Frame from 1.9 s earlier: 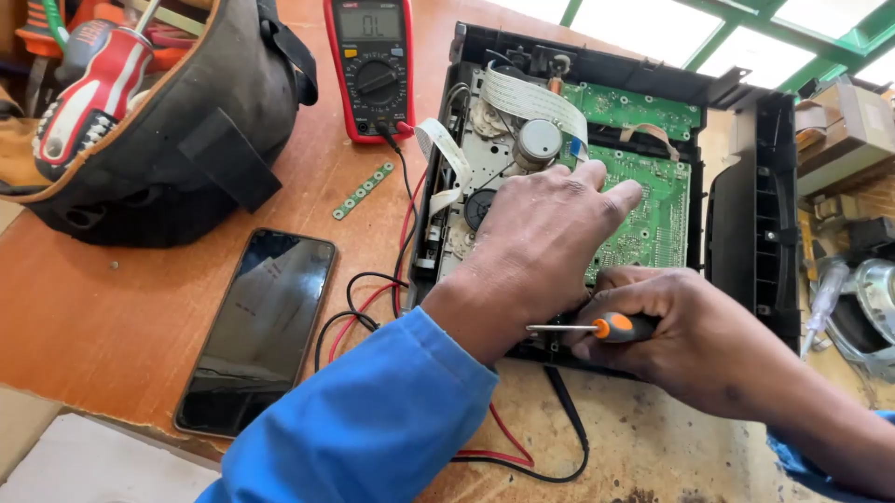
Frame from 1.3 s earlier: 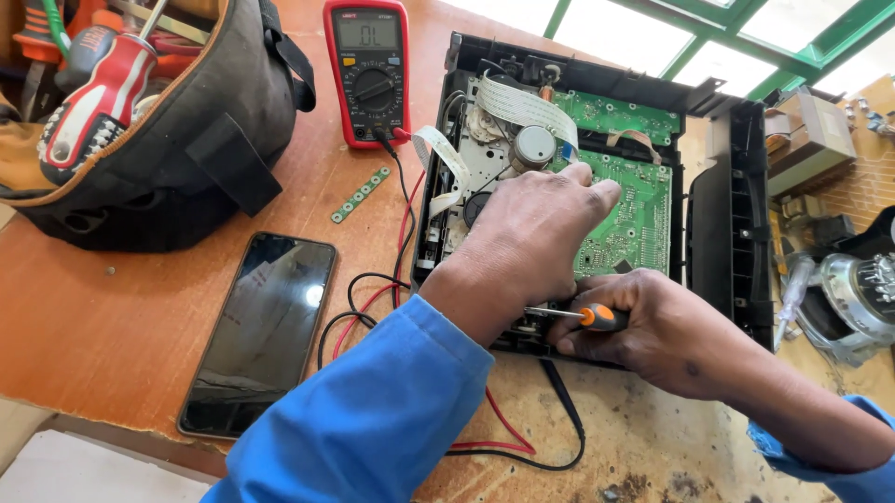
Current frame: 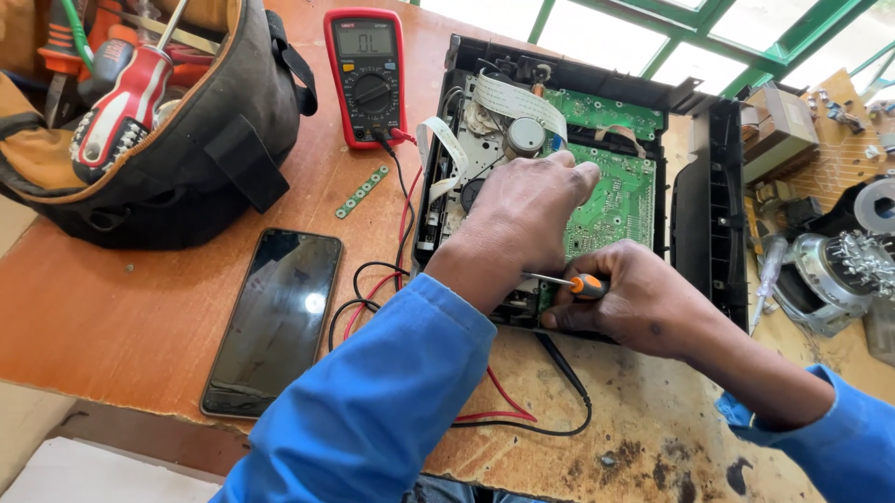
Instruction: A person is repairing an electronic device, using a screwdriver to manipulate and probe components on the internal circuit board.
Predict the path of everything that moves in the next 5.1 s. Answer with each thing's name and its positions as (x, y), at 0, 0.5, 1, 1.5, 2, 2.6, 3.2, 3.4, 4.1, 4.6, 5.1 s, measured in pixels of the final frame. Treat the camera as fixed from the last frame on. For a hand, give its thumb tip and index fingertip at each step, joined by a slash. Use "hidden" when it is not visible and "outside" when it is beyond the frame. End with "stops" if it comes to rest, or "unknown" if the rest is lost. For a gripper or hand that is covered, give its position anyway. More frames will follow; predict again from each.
orange and black screwdriver: (585, 286) (599, 266) (655, 230) (636, 296) (626, 298) (627, 293) (625, 295) (626, 293) (618, 295) (632, 294) (627, 295)
left hand: (547, 239)/(577, 204) (566, 252)/(585, 210) (562, 282)/(584, 224) (566, 299)/(578, 230) (553, 280)/(574, 231) (552, 277)/(573, 234) (551, 275)/(573, 233) (549, 269)/(573, 234) (553, 266)/(570, 240) (563, 285)/(565, 257) (566, 230)/(562, 247)
right hand: (551, 330)/(559, 318) (572, 310)/(573, 298) (671, 251)/(672, 220) (653, 318)/(665, 292) (645, 320)/(648, 294) (648, 317)/(652, 290) (644, 319)/(653, 289) (646, 314)/(657, 287) (598, 324)/(626, 277) (641, 308)/(655, 282) (635, 288)/(647, 244)

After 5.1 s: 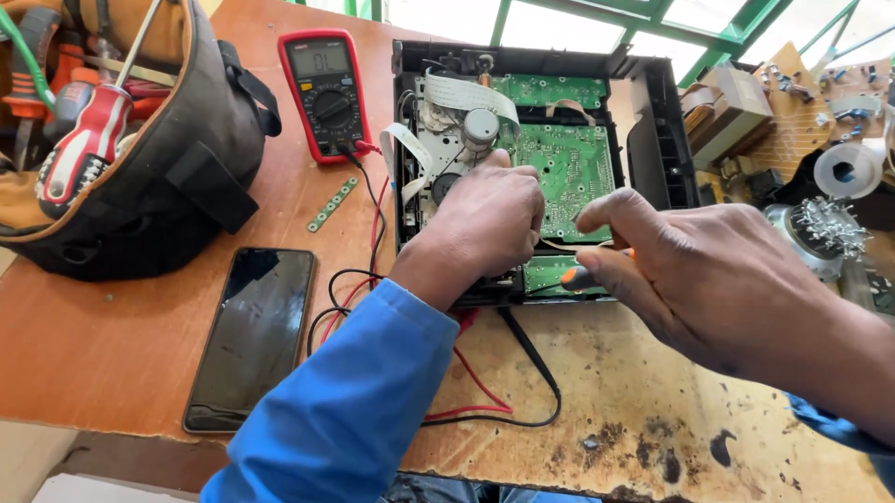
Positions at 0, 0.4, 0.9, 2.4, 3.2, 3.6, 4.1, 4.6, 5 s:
orange and black screwdriver: (579, 278) (569, 286) (564, 283) (566, 288) (574, 286) (677, 215) (653, 204) (626, 232) (619, 249)
open black stereo chassis with green circuit boards: (543, 175) (543, 175) (543, 175) (543, 175) (543, 175) (543, 175) (547, 174) (562, 174) (564, 178)
left hand: (531, 223)/(528, 240) (525, 230)/(526, 236) (513, 229)/(518, 232) (513, 230)/(516, 235) (513, 232)/(516, 237) (517, 221)/(523, 240) (561, 275)/(522, 256) (564, 275)/(522, 251) (557, 236)/(531, 235)
right hand: (583, 271)/(595, 227) (567, 274)/(596, 236) (584, 292)/(593, 260) (580, 287)/(596, 260) (556, 295)/(583, 259) (720, 203)/(736, 195) (665, 230)/(670, 204) (648, 254)/(624, 231) (644, 273)/(618, 250)

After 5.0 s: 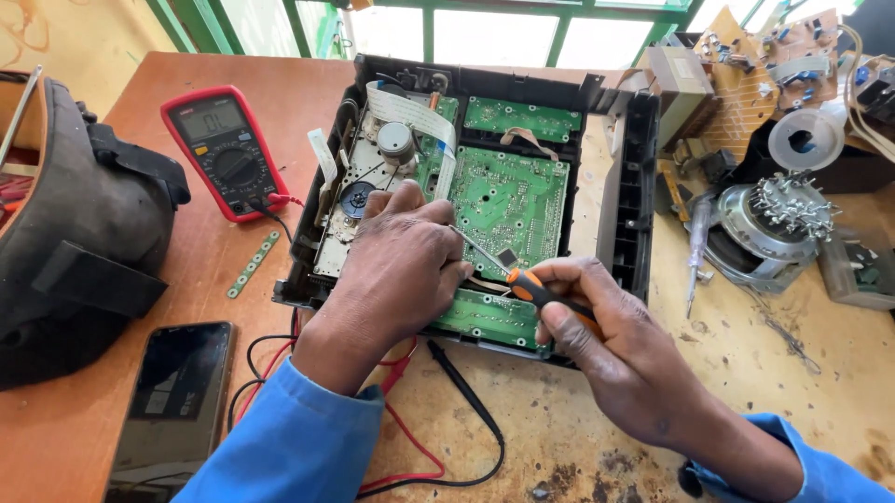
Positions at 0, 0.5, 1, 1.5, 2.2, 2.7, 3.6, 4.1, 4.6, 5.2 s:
orange and black screwdriver: (526, 285) (566, 286) (481, 438) (574, 254) (516, 347) (775, 172) (891, 189) (874, 194) (867, 184) (890, 151)
open black stereo chassis with green circuit boards: (478, 204) (483, 214) (480, 215) (481, 223) (502, 245) (514, 247) (544, 252) (544, 252) (544, 252) (535, 254)
left hand: (474, 270)/(449, 272) (419, 253)/(446, 258) (395, 231)/(430, 190) (391, 216)/(425, 170) (407, 202)/(459, 176) (513, 286)/(534, 214) (481, 294)/(536, 217) (498, 281)/(540, 224) (502, 282)/(535, 222) (491, 283)/(523, 236)
right hand: (549, 312)/(529, 284) (597, 324)/(552, 285) (516, 482)/(472, 406) (593, 286)/(580, 240) (547, 381)/(517, 322) (787, 204)/(776, 170) (851, 202)/(837, 198) (837, 205)/(816, 198) (812, 195)/(810, 195) (785, 147)/(794, 144)

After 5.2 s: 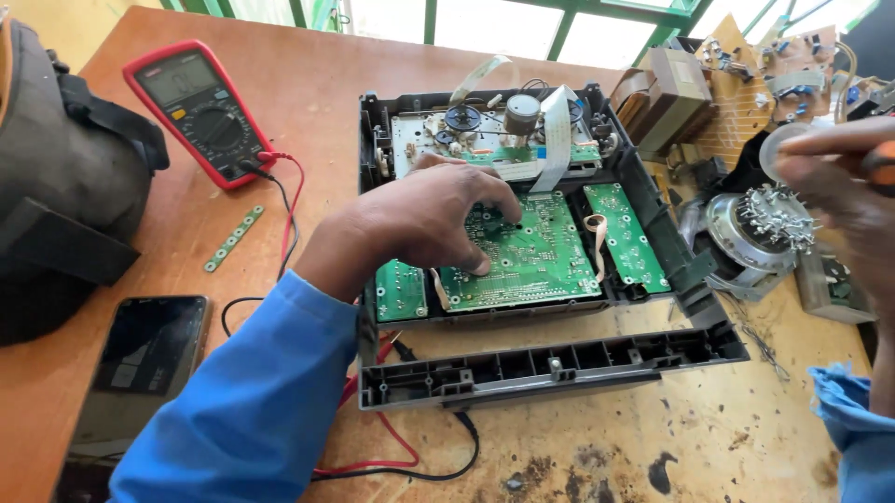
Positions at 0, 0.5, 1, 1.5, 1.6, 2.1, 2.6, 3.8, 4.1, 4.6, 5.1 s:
orange and black screwdriver: (880, 165) (566, 202) (552, 199) (548, 201) (549, 204) (544, 215) (534, 224) (591, 182) stops
left hand: (482, 269)/(518, 224) (477, 273)/(500, 224) (477, 279)/(491, 225) (478, 280)/(491, 227) (478, 279)/(492, 228) (479, 279)/(495, 222) (479, 280)/(498, 222) (471, 259)/(533, 226) stops
right hand: (780, 154)/(789, 151) (544, 232)/(537, 225) (538, 233)/(531, 234) (525, 238)/(530, 232) (532, 236)/(538, 240) (524, 236)/(534, 229) (542, 235)/(549, 224) (596, 171)/(612, 143) (601, 173)/(614, 143) (601, 175)/(613, 147) (587, 160)/(626, 135)

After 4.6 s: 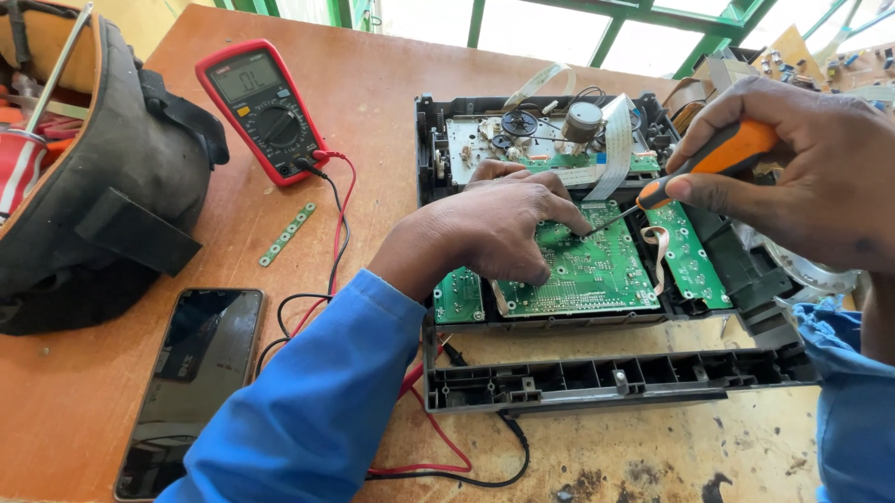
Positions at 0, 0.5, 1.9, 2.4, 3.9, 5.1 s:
orange and black screwdriver: (659, 193) (653, 191) (634, 199) (631, 196) (643, 201) (637, 193)
left hand: (534, 267)/(590, 235) (530, 267)/(588, 237) (528, 276)/(585, 230) (525, 273)/(583, 227) (509, 274)/(591, 217) (528, 285)/(582, 210)
right hand: (672, 187)/(685, 158) (657, 171)/(699, 147) (641, 155)/(647, 153) (627, 127)/(676, 168) (649, 126)/(665, 145) (671, 155)/(687, 124)

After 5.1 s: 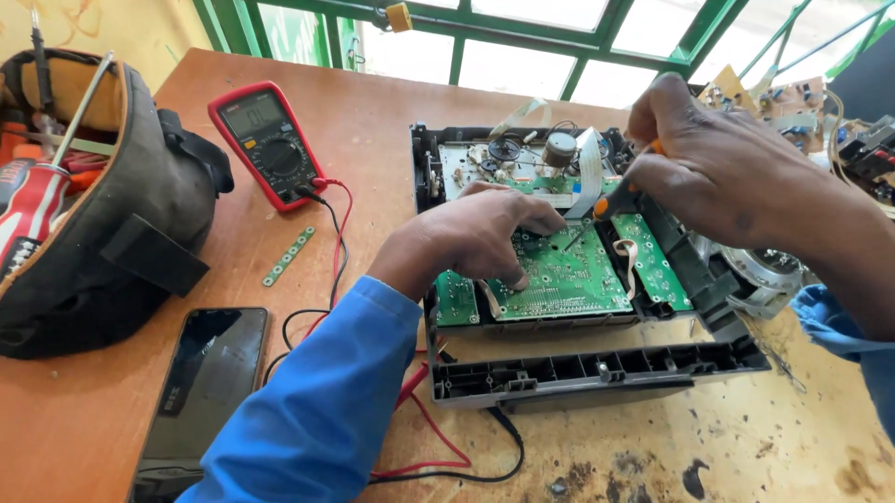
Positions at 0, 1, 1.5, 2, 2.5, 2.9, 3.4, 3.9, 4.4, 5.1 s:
orange and black screwdriver: (608, 204) (609, 209) (606, 209) (604, 209) (878, 147) outside (836, 237) outside (864, 186) (528, 193)
left hand: (518, 290)/(562, 223) (521, 291)/(550, 208) (524, 293)/(549, 209) (524, 288)/(547, 216) (534, 293)/(566, 218) (559, 290)/(585, 231) (612, 295)/(628, 232) (605, 292)/(624, 233) (521, 196)/(539, 114) (468, 184)/(434, 130)
right hand: (633, 170)/(645, 145) (598, 152)/(623, 185) (622, 178)/(627, 165) (604, 177)/(625, 174) (893, 166)/(880, 152) (868, 226)/(853, 237) (809, 243)/(806, 235) (861, 208)/(842, 215) (800, 202)/(799, 231) (502, 225)/(491, 219)

